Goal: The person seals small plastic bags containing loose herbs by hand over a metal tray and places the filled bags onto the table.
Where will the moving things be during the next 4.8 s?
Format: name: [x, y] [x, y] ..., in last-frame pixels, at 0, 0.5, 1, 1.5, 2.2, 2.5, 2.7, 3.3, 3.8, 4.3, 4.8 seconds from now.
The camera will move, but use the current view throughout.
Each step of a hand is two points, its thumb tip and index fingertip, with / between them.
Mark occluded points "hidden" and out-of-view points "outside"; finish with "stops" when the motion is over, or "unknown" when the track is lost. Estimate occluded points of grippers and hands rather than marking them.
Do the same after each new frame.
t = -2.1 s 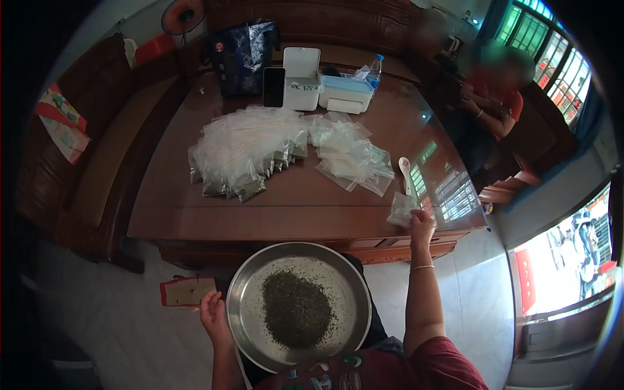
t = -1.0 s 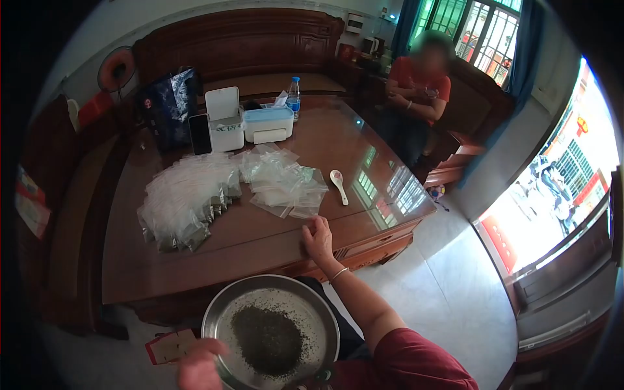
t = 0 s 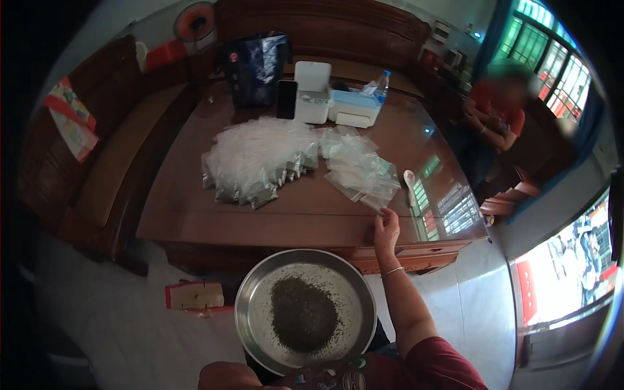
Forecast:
small clear zip bag: hidden [284, 179] [282, 186] [272, 219] [322, 321] [323, 310] [319, 317] [311, 323] [308, 321] [327, 334] [333, 333]
left hand: outside outside [263, 299]/[263, 279] [277, 278]/[272, 263] [316, 327]/[317, 301] [304, 319]/[299, 307] [322, 325]/[319, 317] [310, 324]/[312, 321] [313, 328]/[313, 324] [313, 329]/[316, 326] [317, 329]/[318, 330]
right hand: [380, 219]/[383, 210] [291, 202]/[293, 192] [275, 204]/[280, 197] [288, 230]/[290, 228] [341, 305]/[338, 304] [332, 312]/[330, 312] [321, 321]/[324, 322] [318, 326]/[321, 326] [320, 327]/[322, 326] [328, 328]/[328, 331] [329, 334]/[330, 339]

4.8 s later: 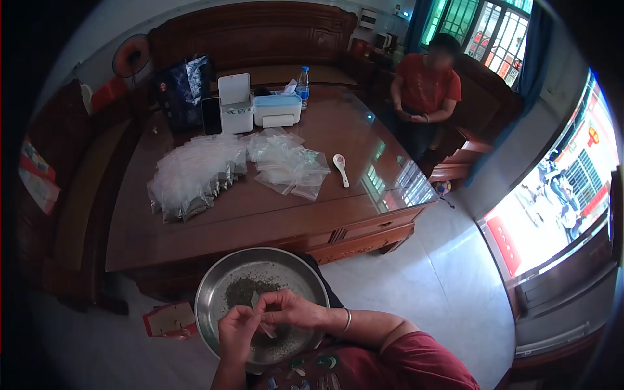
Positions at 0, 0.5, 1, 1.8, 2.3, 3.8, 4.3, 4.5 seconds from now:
small clear zip bag: [262, 314] [262, 309] [253, 306] [269, 298] [269, 326] [267, 339] [250, 320] [250, 317]
left hand: [255, 315]/[256, 316] [256, 307]/[257, 306] [249, 307]/[251, 304] [251, 300]/[252, 299] [264, 321]/[263, 324] [258, 349]/[261, 309] [254, 351]/[232, 305] [268, 333]/[237, 293]
right hand: [263, 317]/[264, 321] [262, 308]/[262, 308] [262, 296]/[264, 298] [271, 292]/[270, 295] [267, 314]/[269, 319] [263, 318]/[264, 315] [263, 299]/[259, 302] [260, 299]/[256, 302]

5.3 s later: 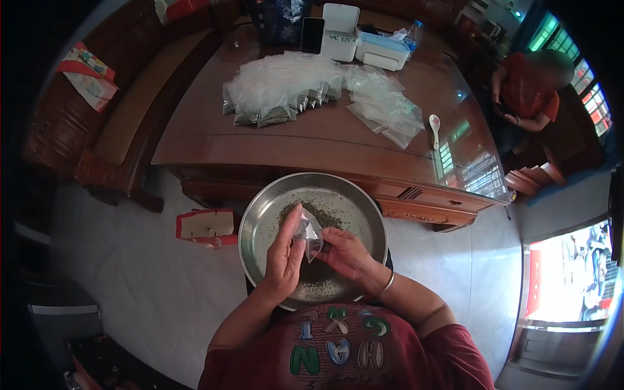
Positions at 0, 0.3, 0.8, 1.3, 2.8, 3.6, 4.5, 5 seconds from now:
small clear zip bag: [309, 235] [308, 235] [309, 237] [306, 236] [303, 261] [312, 264] [319, 280] [324, 273]
left hand: [310, 248]/[298, 212] [291, 239]/[296, 218] [302, 246]/[304, 227] [297, 252]/[295, 229] [313, 268]/[315, 221] [301, 248]/[310, 233] [306, 268]/[307, 261] [304, 271]/[305, 269]
right hand: [325, 233]/[319, 233] [325, 233]/[320, 232] [323, 233]/[319, 235] [326, 232]/[321, 234] [322, 266]/[320, 258] [326, 265]/[324, 260] [329, 263]/[323, 260] [318, 255]/[310, 253]

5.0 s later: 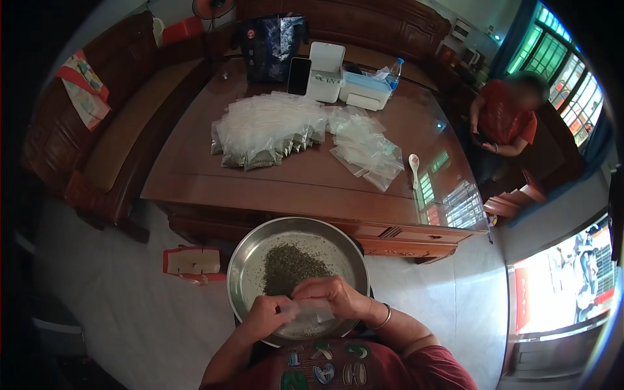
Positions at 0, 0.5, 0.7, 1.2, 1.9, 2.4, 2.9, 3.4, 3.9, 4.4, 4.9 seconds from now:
small clear zip bag: [311, 314] [399, 207] [406, 200] [391, 189] [377, 176] stops
small clear zip bag: hidden hidden hidden hidden hidden [267, 146] [287, 154] [299, 165] [305, 169] [308, 284] [310, 293]
small bunch of clear herb bags: hidden hidden hidden hidden [258, 152] [258, 152] [276, 162] [288, 173] [293, 171] stops
left hand: [292, 312]/[293, 310] [238, 276]/[238, 270] [235, 275]/[234, 268] [238, 275]/[236, 265] [237, 276]/[234, 264] [242, 275]/[237, 264] [242, 276]/[239, 265] [245, 276]/[241, 265] [254, 260]/[246, 242] [300, 290]/[300, 282] [295, 293]/[292, 288]
right hand: [305, 299]/[298, 297] [405, 207]/[401, 212] [414, 199]/[412, 204] [400, 191]/[400, 193] [386, 183]/[393, 174] [274, 168]/[273, 159] [287, 177]/[288, 171] [308, 165]/[314, 159] [304, 181]/[312, 183] [319, 285]/[318, 277] [323, 294]/[324, 296]

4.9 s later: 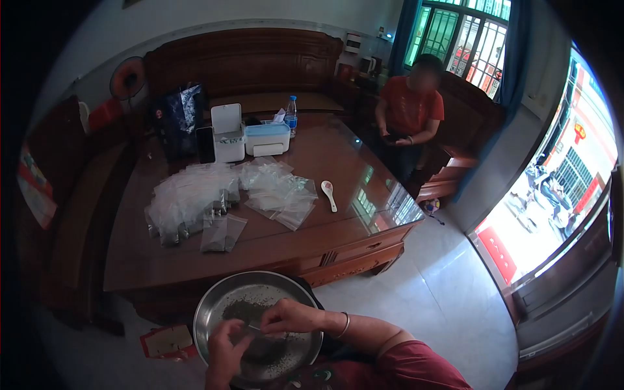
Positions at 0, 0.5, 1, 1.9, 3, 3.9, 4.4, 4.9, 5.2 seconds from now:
small clear zip bag: [254, 332] [256, 344] [244, 343] [260, 353] [252, 345] [259, 347] [258, 350] [252, 341] [254, 344]
left hand: [246, 337]/[243, 334] [258, 341]/[258, 340] [246, 340]/[245, 340] [253, 348]/[250, 349] [241, 352]/[240, 351] [248, 352]/[248, 349] [258, 352]/[256, 352] [247, 344]/[238, 328] [262, 368]/[247, 327]
right hand: [268, 331]/[269, 332] [261, 342]/[264, 339] [256, 345]/[262, 342] [254, 349]/[262, 355] [292, 330]/[285, 322] [343, 349]/[339, 346] [286, 361]/[273, 353] [275, 353]/[277, 351] [265, 352]/[268, 350]

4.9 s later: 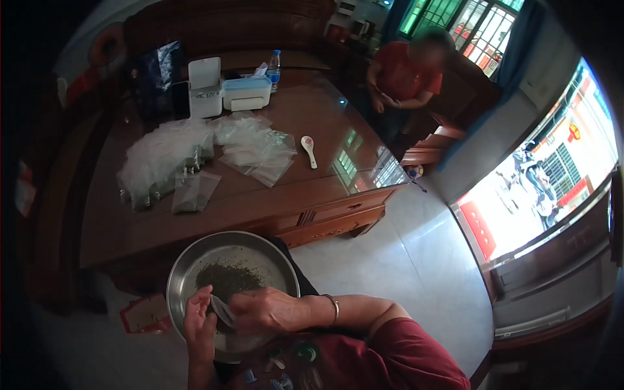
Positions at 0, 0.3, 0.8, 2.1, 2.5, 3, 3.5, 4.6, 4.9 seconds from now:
small clear zip bag: [222, 312] [225, 315] [220, 311] [215, 313] [215, 302] [216, 317] [220, 323] [246, 220] [270, 132]
left hand: [219, 315]/[208, 296] [235, 342]/[219, 294] [230, 343]/[203, 305] [190, 314]/[196, 307] [178, 313]/[182, 307] [212, 321]/[202, 307] [212, 324]/[211, 323] [198, 310]/[196, 303] [189, 307]/[189, 302]
right hand: [248, 325]/[250, 323] [237, 324]/[239, 322] [235, 287]/[233, 293] [230, 299]/[230, 305] [232, 298]/[233, 300] [232, 316]/[223, 301] [235, 322]/[228, 311] [269, 215]/[269, 214] [284, 135]/[281, 131]

